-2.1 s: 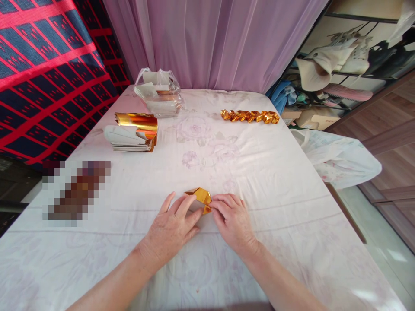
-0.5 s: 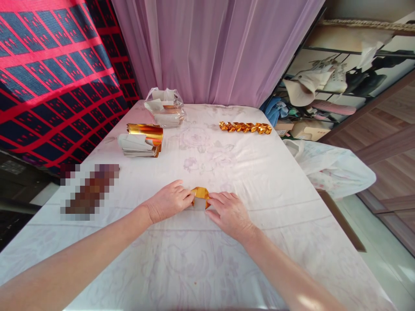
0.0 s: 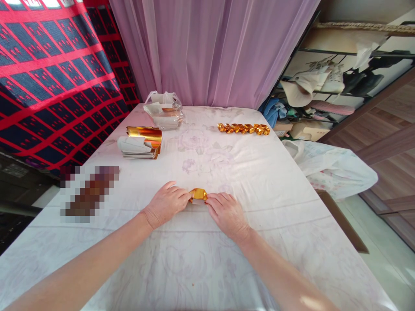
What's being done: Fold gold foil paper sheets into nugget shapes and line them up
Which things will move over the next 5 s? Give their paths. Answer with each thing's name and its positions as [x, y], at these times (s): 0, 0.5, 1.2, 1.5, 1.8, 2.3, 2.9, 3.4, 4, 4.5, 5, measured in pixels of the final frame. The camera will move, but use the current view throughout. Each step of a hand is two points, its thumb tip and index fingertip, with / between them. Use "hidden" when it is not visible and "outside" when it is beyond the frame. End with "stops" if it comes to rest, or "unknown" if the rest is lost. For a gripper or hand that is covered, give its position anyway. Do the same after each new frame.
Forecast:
left hand: [186, 198]/[190, 198] [189, 196]/[189, 198] [190, 193]/[186, 199] [189, 193]/[186, 198] [187, 194]/[186, 197] [184, 193]/[189, 194] [182, 194]/[186, 194] [180, 196]/[182, 196] [179, 196]/[182, 196] [181, 198]/[192, 193] [190, 196]/[189, 194]
right hand: [209, 203]/[206, 203] [211, 199]/[208, 201] [211, 198]/[209, 199] [210, 196]/[209, 199] [209, 195]/[209, 198] [209, 195]/[209, 198] [193, 205]/[191, 192] [195, 201]/[192, 190] [189, 190]/[192, 191] [205, 189]/[201, 189] [198, 193]/[200, 194]

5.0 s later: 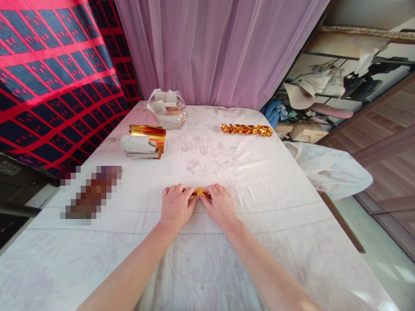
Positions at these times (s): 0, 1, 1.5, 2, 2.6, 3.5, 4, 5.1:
folded gold foil paper: [200, 192] [202, 193] [199, 193] [198, 189] [198, 167] [199, 169] stops
left hand: [196, 196]/[195, 195] [195, 201]/[199, 197] [193, 196]/[195, 194] [192, 190]/[193, 189] [189, 170]/[190, 169] stops
right hand: [203, 194]/[205, 195] [217, 199]/[210, 197] [211, 200]/[207, 195] [207, 190]/[204, 192] [209, 171]/[206, 170] stops

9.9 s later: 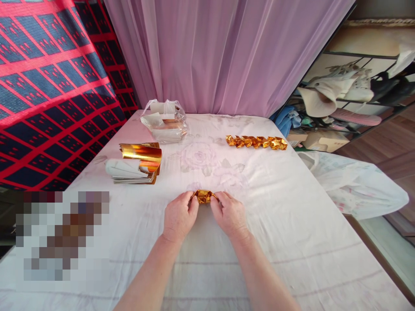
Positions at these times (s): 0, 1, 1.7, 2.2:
folded gold foil paper: [204, 197] [204, 195] [203, 195] [220, 158]
left hand: [193, 197]/[196, 198] [194, 198]/[197, 201] [191, 195]/[193, 190] [178, 184]/[176, 179]
right hand: [214, 196]/[212, 201] [214, 197]/[212, 201] [212, 201]/[215, 208] [224, 167]/[224, 175]

